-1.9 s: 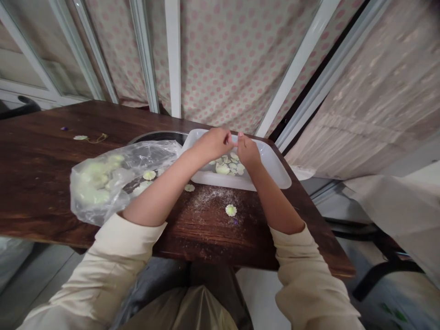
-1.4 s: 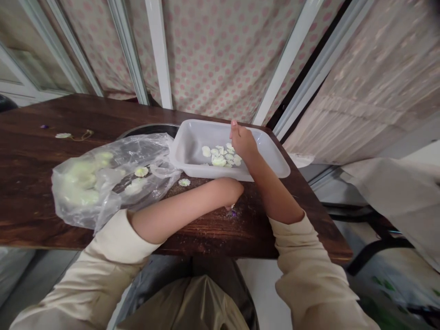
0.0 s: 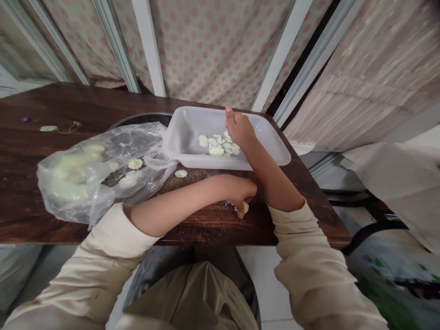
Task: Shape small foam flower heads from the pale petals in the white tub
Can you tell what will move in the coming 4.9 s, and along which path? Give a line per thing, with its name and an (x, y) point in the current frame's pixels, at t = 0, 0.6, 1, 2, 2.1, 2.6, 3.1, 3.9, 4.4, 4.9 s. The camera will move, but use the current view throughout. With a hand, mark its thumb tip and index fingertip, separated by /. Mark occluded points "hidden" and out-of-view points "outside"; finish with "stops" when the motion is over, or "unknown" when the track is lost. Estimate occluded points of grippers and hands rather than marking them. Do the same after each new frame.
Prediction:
pale yellow-green foam flower head: (245, 207) (239, 199) (241, 201) (225, 123) (221, 121) (221, 117) (222, 121) (220, 125) (218, 123) (222, 120)
left hand: (239, 215)/(244, 203) (235, 201)/(240, 199) (238, 203)/(241, 201) (230, 134)/(222, 126) (225, 127)/(216, 122) (226, 124)/(225, 129) (221, 124)/(223, 127) (220, 129)/(221, 131) (219, 128)/(220, 129) (223, 123)/(223, 125)

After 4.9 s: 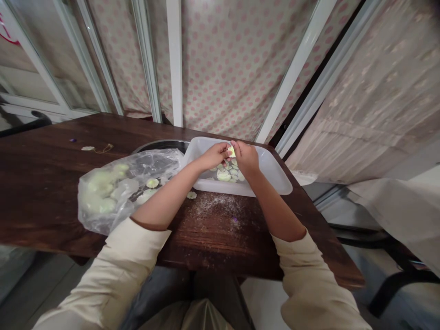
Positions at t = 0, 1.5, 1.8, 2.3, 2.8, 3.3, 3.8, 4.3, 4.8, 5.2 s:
left hand: (232, 153)/(232, 156) (230, 146)/(226, 154) (230, 143)/(232, 154) (231, 147)/(226, 157) (225, 144)/(224, 152) (227, 149)/(226, 154) (229, 149)/(226, 155) (229, 146)/(227, 156) (227, 140)/(227, 150) (227, 146)/(226, 152)
right hand: (232, 142)/(234, 154) (235, 142)/(234, 149) (230, 145)/(229, 152) (233, 146)/(233, 151) (226, 148)/(228, 154) (229, 148)/(230, 156) stops

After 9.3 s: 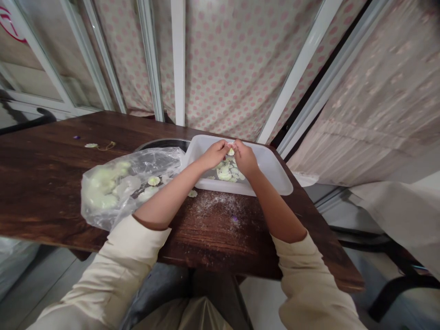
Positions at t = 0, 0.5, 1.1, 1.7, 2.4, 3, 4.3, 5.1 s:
right hand: (232, 145)/(232, 152) (235, 143)/(236, 149) (235, 143)/(234, 151) (238, 140)/(236, 146) (237, 142)/(236, 150) (234, 143)/(236, 149) (243, 141)/(241, 148) (236, 143)/(235, 149)

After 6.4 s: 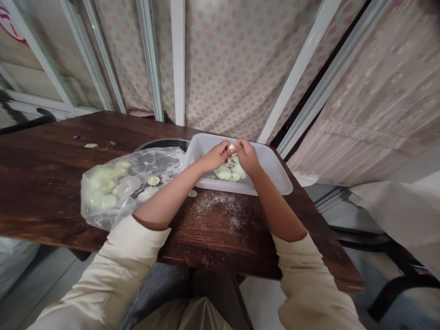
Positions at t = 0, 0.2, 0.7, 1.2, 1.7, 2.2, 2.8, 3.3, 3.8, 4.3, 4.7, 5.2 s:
pale yellow-green foam flower head: (232, 147) (231, 148) (234, 148) (231, 147) (226, 148) (225, 149) (226, 150) (225, 149) (225, 149) (225, 150) stops
right hand: (239, 142)/(237, 148) (234, 144)/(234, 151) (238, 141)/(237, 148) (233, 144)/(234, 150) (231, 147)/(232, 153) (230, 148)/(232, 154) (230, 149)/(231, 155) (230, 149)/(230, 156) (230, 149)/(230, 155) (230, 150)/(230, 156) (229, 150)/(230, 156) (227, 154)/(229, 159)

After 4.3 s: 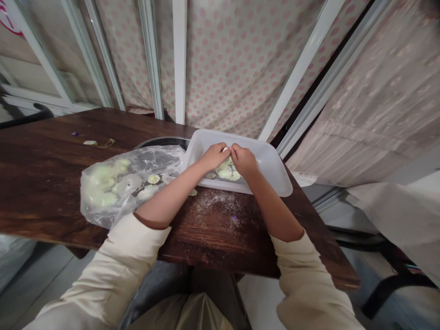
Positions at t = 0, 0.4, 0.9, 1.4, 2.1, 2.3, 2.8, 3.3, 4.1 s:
left hand: (229, 149)/(225, 155) (230, 151)/(227, 155) (229, 155)/(226, 160) (230, 161)/(229, 167) (228, 152)/(226, 156) (228, 150)/(225, 155) (230, 146)/(228, 152) stops
right hand: (231, 149)/(231, 155) (230, 149)/(231, 155) (228, 153)/(229, 159) (227, 158)/(229, 167) (228, 150)/(229, 158) (229, 150)/(229, 157) (239, 144)/(237, 150) (232, 144)/(231, 149) (235, 143)/(232, 149)

